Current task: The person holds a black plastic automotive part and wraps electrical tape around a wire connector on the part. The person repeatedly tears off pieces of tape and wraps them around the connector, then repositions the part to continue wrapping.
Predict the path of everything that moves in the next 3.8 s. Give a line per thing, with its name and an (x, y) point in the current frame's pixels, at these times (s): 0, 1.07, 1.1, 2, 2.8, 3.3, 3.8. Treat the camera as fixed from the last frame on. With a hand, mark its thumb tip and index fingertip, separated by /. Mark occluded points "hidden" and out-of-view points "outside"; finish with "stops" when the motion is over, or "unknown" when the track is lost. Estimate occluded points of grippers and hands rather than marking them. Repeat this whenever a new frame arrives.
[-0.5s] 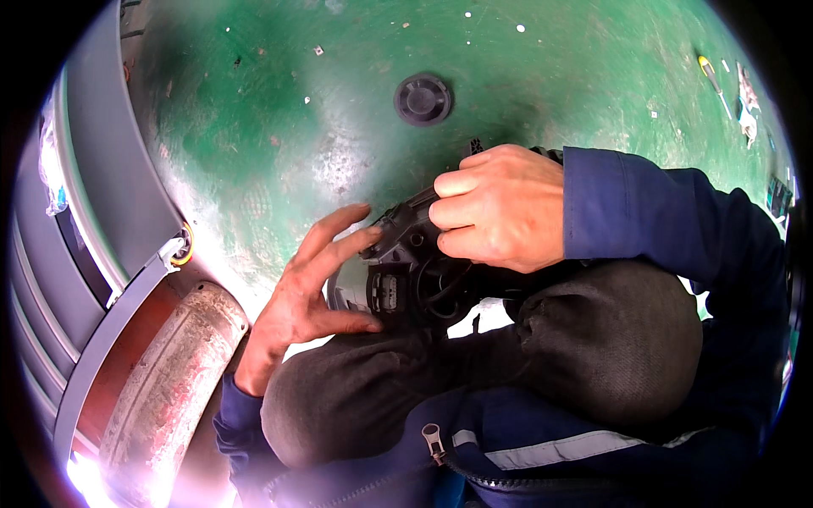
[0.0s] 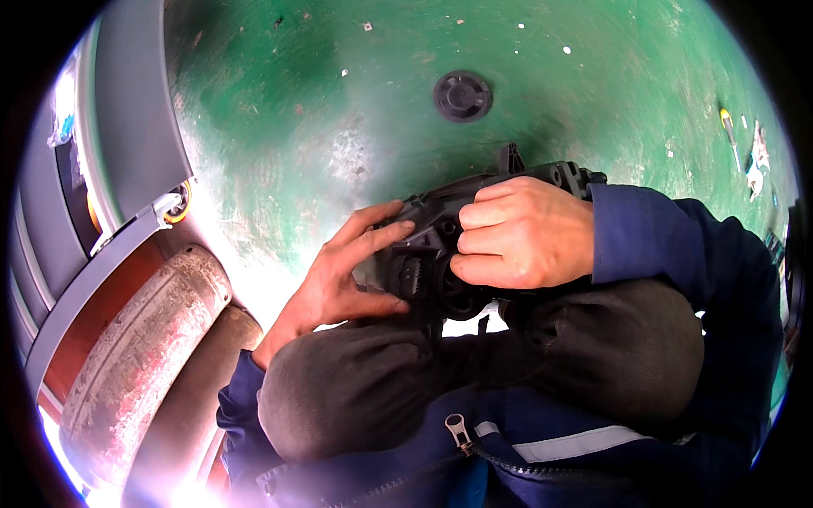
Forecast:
left hand: (397, 308)/(413, 227) (397, 300)/(404, 218) (397, 299)/(404, 217) (395, 299)/(401, 214) (394, 298)/(397, 213) (395, 298)/(396, 209) (390, 294)/(391, 208)
right hand: (487, 273)/(480, 259) (481, 274)/(484, 265) (478, 276)/(487, 268) (475, 276)/(483, 265) (483, 282)/(474, 271) (481, 278)/(476, 265) (471, 313)/(466, 278)

